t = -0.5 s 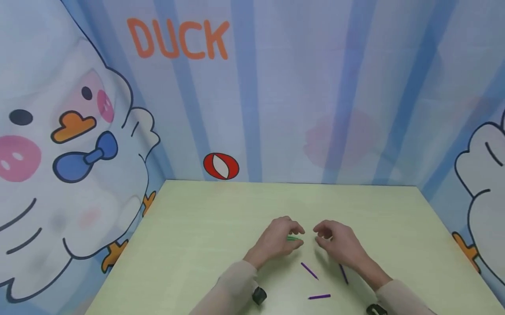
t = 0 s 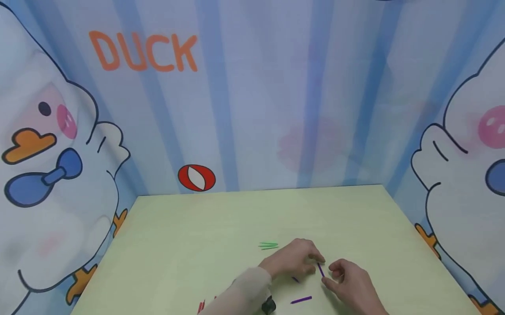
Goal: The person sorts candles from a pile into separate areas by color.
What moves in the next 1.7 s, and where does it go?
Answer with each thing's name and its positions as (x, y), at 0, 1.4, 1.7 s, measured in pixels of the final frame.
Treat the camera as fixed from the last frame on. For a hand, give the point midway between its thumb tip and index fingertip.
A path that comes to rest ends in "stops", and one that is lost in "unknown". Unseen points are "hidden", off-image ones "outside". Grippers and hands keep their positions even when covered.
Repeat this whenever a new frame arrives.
purple candle: (321, 270) (344, 263) hidden
left hand: (313, 256) (332, 252) unknown
right hand: (320, 265) (342, 257) unknown

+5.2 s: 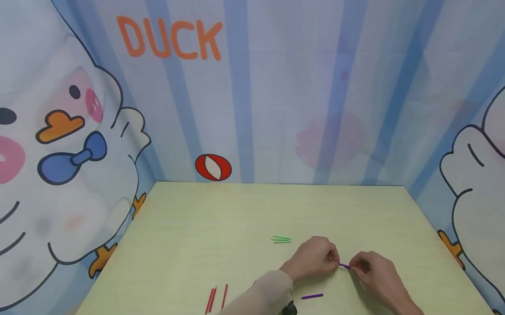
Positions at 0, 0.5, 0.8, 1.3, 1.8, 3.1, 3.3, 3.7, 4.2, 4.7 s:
purple candle: (345, 266) (351, 268) (352, 268) (359, 268) stops
purple candle: (312, 297) (312, 297) (312, 297) (312, 297) (312, 297) (313, 290) (313, 290) (327, 279) (356, 271) (357, 269)
left hand: (328, 255) (336, 260) (336, 259) (333, 253) (305, 253) (300, 280) (300, 280) (315, 264) (344, 260) (344, 259)
right hand: (343, 259) (349, 264) (349, 265) (345, 256) (322, 258) (312, 280) (312, 280) (326, 273) (354, 267) (354, 268)

